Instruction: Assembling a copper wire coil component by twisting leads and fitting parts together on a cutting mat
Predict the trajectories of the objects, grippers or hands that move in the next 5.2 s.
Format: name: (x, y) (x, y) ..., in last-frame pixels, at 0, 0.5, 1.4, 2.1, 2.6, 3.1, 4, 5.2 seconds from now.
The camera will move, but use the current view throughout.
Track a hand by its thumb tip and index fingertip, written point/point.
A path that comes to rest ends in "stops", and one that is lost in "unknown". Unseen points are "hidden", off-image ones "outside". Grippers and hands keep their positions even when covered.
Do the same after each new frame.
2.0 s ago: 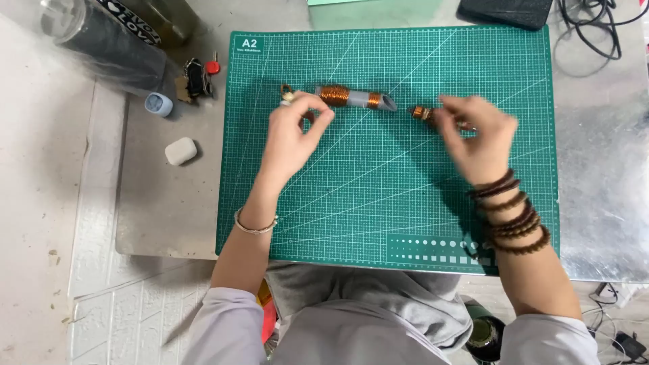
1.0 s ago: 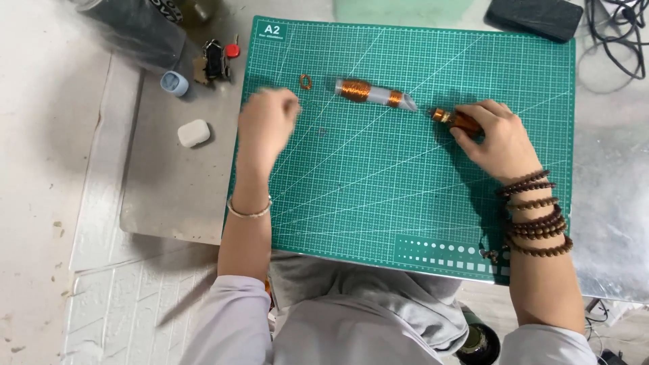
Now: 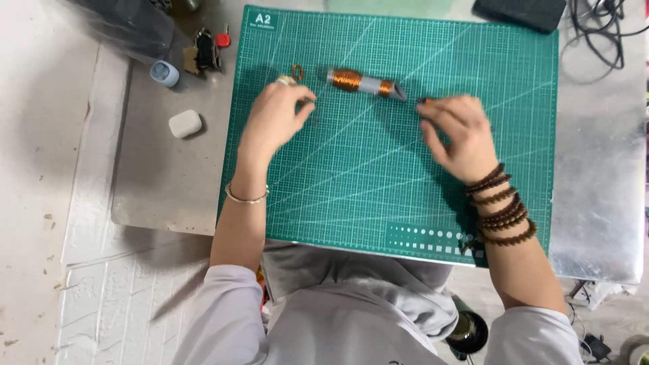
copper-wound motor armature: (446, 111) (446, 111) (428, 121) (409, 129) (410, 130) (408, 130) (415, 134) (415, 133)
left hand: (311, 107)/(314, 104) (397, 152)/(395, 133) (397, 132)/(389, 110) (381, 130)/(381, 120) (386, 127)/(386, 121) (387, 124)/(383, 125) (405, 137)/(402, 133) (407, 133)/(402, 129)
right hand: (423, 121)/(417, 113) (407, 137)/(405, 134) (425, 132)/(431, 114) (412, 145)/(410, 118) (413, 145)/(410, 117) (412, 145)/(408, 120) (410, 145)/(411, 126) (410, 143)/(413, 124)

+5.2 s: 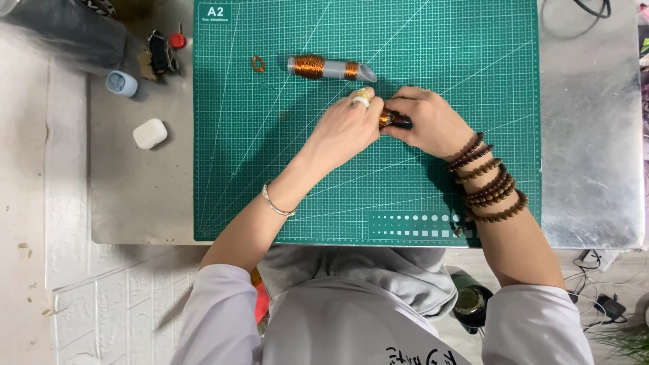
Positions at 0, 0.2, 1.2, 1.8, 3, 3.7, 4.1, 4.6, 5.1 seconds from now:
right hand: (383, 129)/(384, 109) (383, 128)/(385, 110) (382, 129)/(396, 118) (383, 133)/(383, 104) (382, 129)/(399, 119) (386, 128)/(394, 118) (385, 128)/(385, 108) (383, 127)/(392, 115) (383, 130)/(388, 118)

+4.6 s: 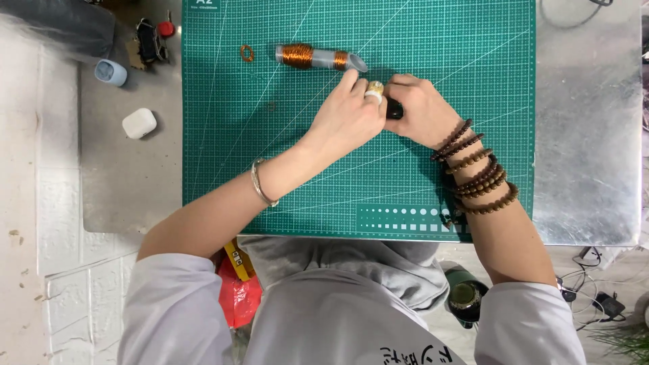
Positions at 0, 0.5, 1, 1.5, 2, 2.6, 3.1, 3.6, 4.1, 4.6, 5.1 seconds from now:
copper-wound motor armature: (389, 108) (381, 108) (376, 111) (374, 111) (367, 107) (366, 102) (368, 105) (363, 108) (359, 106) (359, 105) (358, 99)
left hand: (369, 99)/(371, 107) (368, 109)/(365, 113) (375, 124)/(359, 123) (366, 115)/(358, 129) (371, 125)/(350, 143) (391, 149)/(383, 160) (368, 149)/(363, 169) (307, 143)/(313, 176) (306, 169)/(301, 186) (328, 149)/(323, 157) (323, 152)/(324, 160)
right hand: (376, 119)/(385, 106) (374, 121)/(380, 109) (376, 123)/(381, 113) (373, 120)/(380, 109) (376, 116)/(379, 101) (380, 112)/(373, 98) (378, 115)/(374, 94) (369, 120)/(372, 97) (367, 119)/(369, 96) (368, 119)/(369, 97) (365, 105)/(365, 85)

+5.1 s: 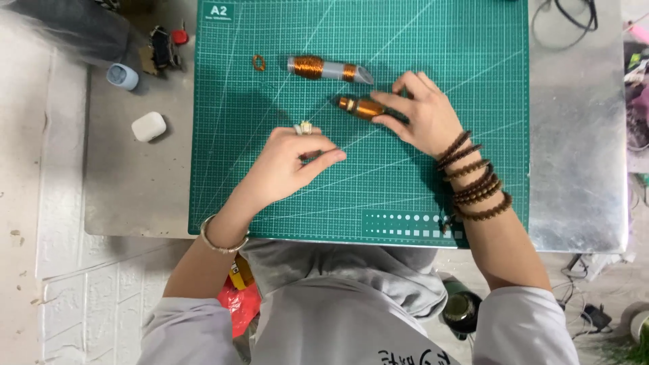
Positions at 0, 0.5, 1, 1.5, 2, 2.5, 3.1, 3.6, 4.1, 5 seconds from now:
copper-wound motor armature: (371, 109) (367, 117) (367, 117) (375, 123) stops
left hand: (340, 157)/(341, 165) (316, 97)/(325, 113) (260, 74)/(281, 90) (110, 62)/(130, 67) (63, 103)/(85, 108) (372, 124)/(358, 133) (347, 123)/(345, 125) (275, 119)/(275, 122) (188, 129)/(184, 129) (103, 151)/(106, 153)
right hand: (375, 116)/(376, 97) (415, 87)/(416, 109) (350, 142)/(364, 96) (372, 131)/(366, 114) (375, 131)/(369, 110) (374, 133)/(369, 110) (372, 131)/(372, 114) (373, 129)/(372, 114) (374, 130)/(372, 114) (377, 134)/(373, 107)

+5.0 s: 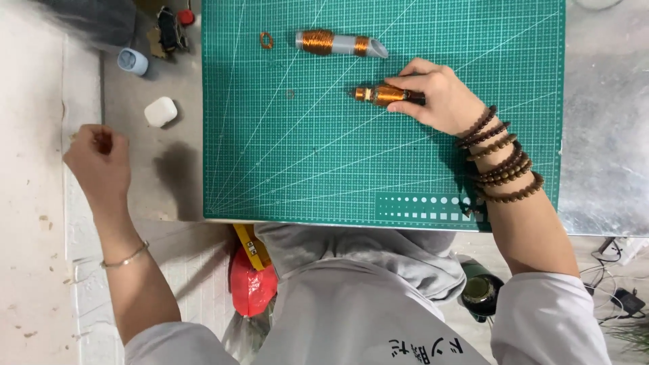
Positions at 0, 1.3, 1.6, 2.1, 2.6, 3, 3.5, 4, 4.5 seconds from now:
left hand: (115, 136)/(117, 138) (365, 86)/(363, 86) (363, 85)/(360, 85) (365, 90)/(363, 89) (365, 86)/(364, 88) (365, 88)/(364, 88) (363, 86)/(361, 87) (390, 92)/(382, 88) (392, 84)/(385, 88)
right hand: (389, 110)/(384, 80) (402, 102)/(394, 76) stops

